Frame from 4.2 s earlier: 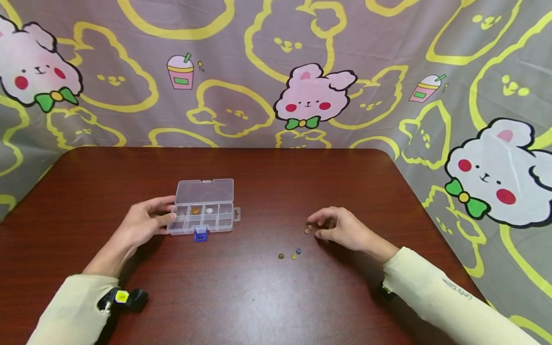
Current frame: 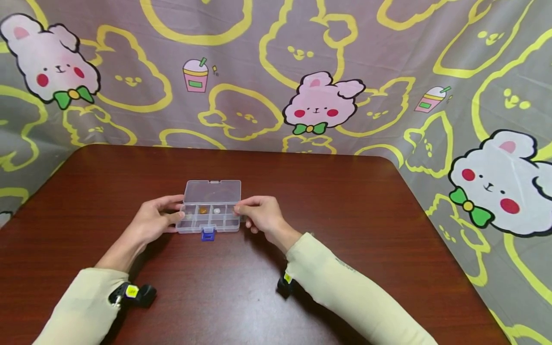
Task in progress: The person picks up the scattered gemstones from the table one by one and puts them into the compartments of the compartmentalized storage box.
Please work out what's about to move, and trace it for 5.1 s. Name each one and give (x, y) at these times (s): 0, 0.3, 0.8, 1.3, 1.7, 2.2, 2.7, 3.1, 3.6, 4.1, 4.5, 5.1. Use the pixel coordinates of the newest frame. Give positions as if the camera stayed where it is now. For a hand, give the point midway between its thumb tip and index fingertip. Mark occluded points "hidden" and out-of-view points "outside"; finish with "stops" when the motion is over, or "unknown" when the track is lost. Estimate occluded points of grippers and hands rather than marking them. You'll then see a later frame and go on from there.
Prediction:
right hand: (234, 210) (233, 206) (233, 206) (237, 205) (246, 208) (256, 212) (272, 222) (285, 234) (303, 248) (303, 257) stops

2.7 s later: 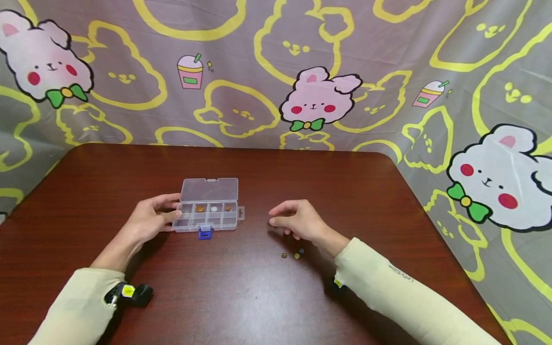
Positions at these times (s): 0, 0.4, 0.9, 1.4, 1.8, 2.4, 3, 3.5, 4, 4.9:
blue gemstone: (301, 251) (301, 251) (301, 251) (301, 251) (301, 251) (301, 251) (301, 252) (302, 251) (295, 248) (271, 245)
right hand: (270, 220) (283, 231) (301, 245) (300, 255) (299, 255) (300, 255) (302, 255) (304, 253) (297, 250) (271, 246)

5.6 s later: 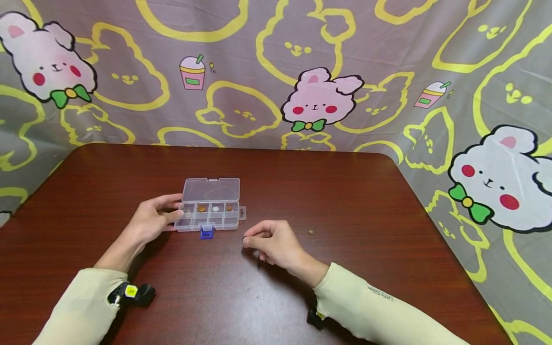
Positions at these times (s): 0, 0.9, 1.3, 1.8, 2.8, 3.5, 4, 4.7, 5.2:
blue gemstone: (244, 241) (212, 230) (200, 227) (189, 223) (186, 217) (186, 216) (185, 216) hidden hidden
right hand: (243, 241) (211, 230) (199, 225) (189, 221) (184, 217) (185, 218) (186, 218) (187, 218) (199, 218)

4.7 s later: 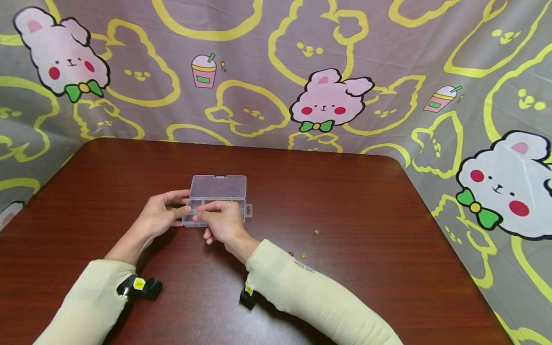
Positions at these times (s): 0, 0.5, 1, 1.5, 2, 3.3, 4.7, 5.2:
pale tan gemstone: (317, 232) (317, 232) (317, 232) hidden hidden (316, 232) (311, 233) (296, 232)
right hand: (196, 215) (207, 215) (241, 221) (281, 228) (315, 231) (316, 235) (313, 233) (296, 230)

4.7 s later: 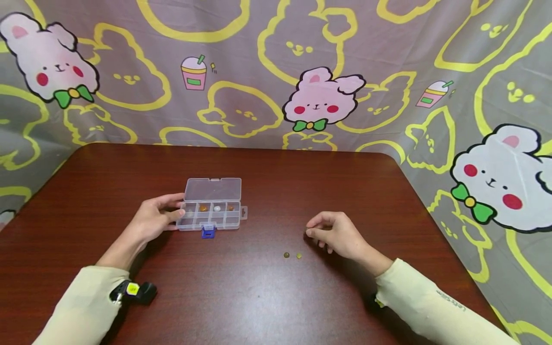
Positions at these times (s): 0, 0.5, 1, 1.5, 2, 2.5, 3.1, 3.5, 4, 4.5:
pale tan gemstone: (306, 233) (291, 232) (269, 230) (249, 229) (227, 226) (215, 222) (205, 220) (204, 220) (204, 220) (199, 220)
right hand: (308, 233) (290, 230) (269, 227) (249, 225) (226, 222) (213, 220) (204, 216) (203, 216) (203, 217) (207, 217)

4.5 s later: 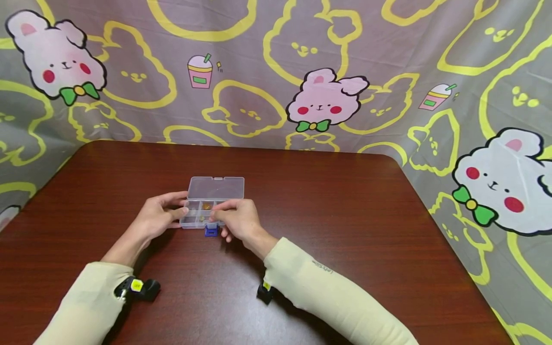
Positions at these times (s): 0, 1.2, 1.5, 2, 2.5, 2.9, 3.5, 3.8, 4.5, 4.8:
right hand: (211, 215) (242, 218) (254, 224) (279, 233) (297, 245) (304, 255) (305, 258) stops

